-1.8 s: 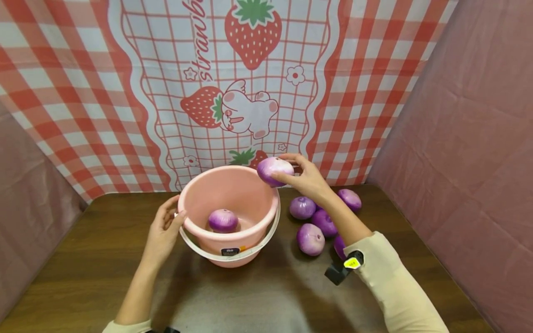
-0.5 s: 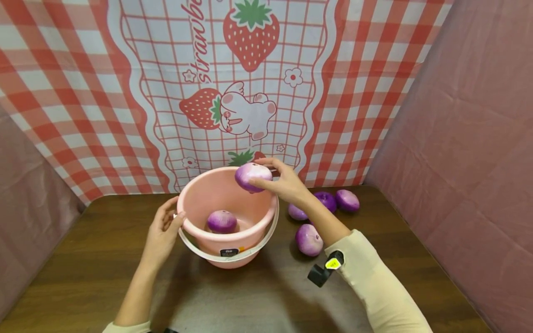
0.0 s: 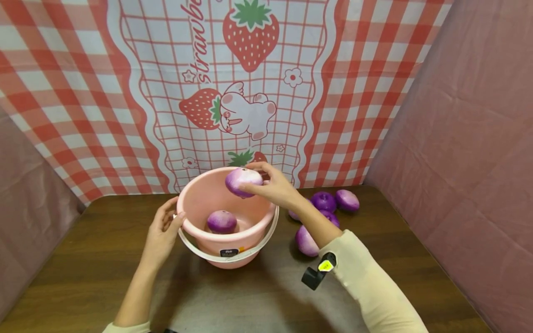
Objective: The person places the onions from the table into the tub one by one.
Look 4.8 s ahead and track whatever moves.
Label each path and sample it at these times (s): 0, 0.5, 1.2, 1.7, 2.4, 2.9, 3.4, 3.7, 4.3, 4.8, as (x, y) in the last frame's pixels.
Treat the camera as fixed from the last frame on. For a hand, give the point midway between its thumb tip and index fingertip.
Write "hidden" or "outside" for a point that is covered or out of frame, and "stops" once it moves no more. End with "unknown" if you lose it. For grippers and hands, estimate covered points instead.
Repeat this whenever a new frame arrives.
pale purple and white onion: (244, 182) (239, 185) (230, 190) (225, 190) (244, 212) hidden hidden hidden hidden hidden
right hand: (249, 176) (243, 180) (232, 187) (225, 186) (230, 184) (233, 183) (245, 174) (259, 170) (286, 169) (309, 178)

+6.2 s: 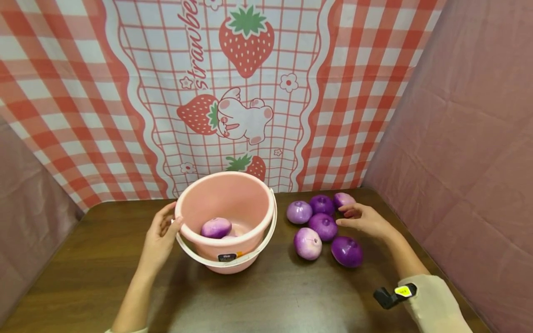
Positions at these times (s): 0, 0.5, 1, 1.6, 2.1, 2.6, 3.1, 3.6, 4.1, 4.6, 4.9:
large dark purple onion: (347, 252) (347, 252) (347, 252) (347, 251) (350, 244) (349, 234) (347, 225) (343, 216) (337, 209) (329, 202) (323, 199)
right hand: (342, 215) (343, 229) (343, 238) (343, 242) (346, 233) (346, 223) (345, 215) (341, 206) (336, 200) (329, 193) (322, 190)

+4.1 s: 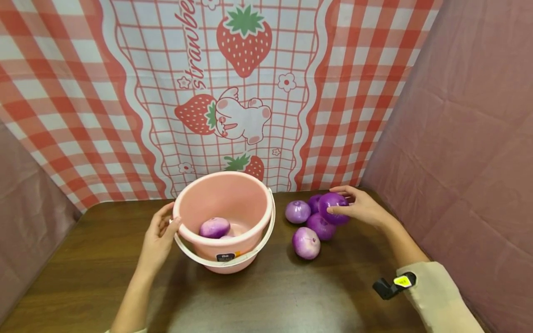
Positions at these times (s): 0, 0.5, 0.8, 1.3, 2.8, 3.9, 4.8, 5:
large dark purple onion: (334, 208) (327, 202) (321, 198) (311, 193) (290, 181) (275, 178) (261, 181) (257, 182)
right hand: (334, 200) (327, 193) (321, 189) (311, 184) (290, 173) (276, 170) (261, 173) (257, 174)

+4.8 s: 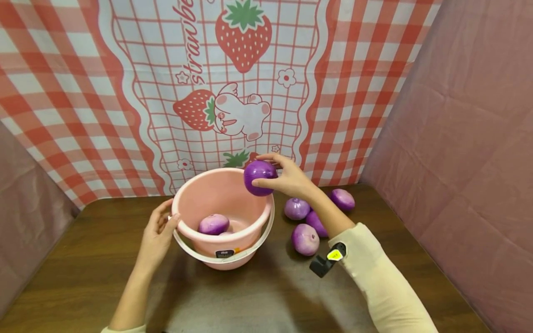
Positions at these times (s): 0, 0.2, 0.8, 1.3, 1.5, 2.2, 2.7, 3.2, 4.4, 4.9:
large dark purple onion: (261, 178) (257, 178) (246, 182) (238, 186) (235, 187) (229, 187) (225, 187) (223, 187) (239, 219) (239, 219)
right hand: (260, 170) (256, 171) (246, 175) (238, 179) (236, 179) (229, 181) (225, 181) (223, 181) (228, 181) (231, 177)

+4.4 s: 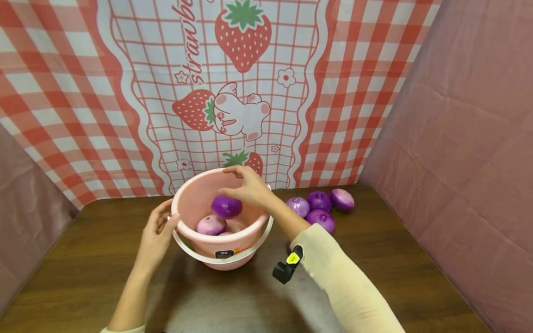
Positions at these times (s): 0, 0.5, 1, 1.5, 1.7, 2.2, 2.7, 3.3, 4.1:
right hand: (227, 181) (231, 178) (240, 171) (259, 165) (269, 163) (286, 165) (307, 171) (331, 177) (346, 187)

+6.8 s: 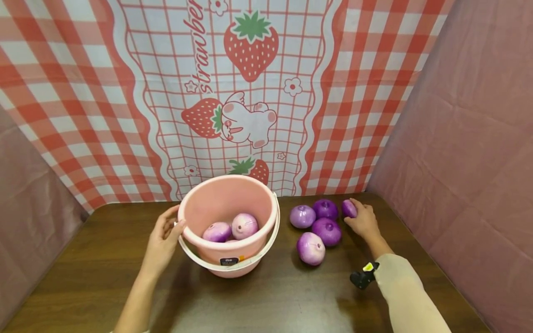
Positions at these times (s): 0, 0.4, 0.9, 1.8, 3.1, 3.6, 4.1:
purple onion with pale top: (350, 209) (350, 210) (358, 205) (359, 187) (339, 173) (333, 169) (325, 166)
right hand: (353, 207) (353, 208) (361, 203) (364, 183) (344, 170) (338, 166) (329, 164)

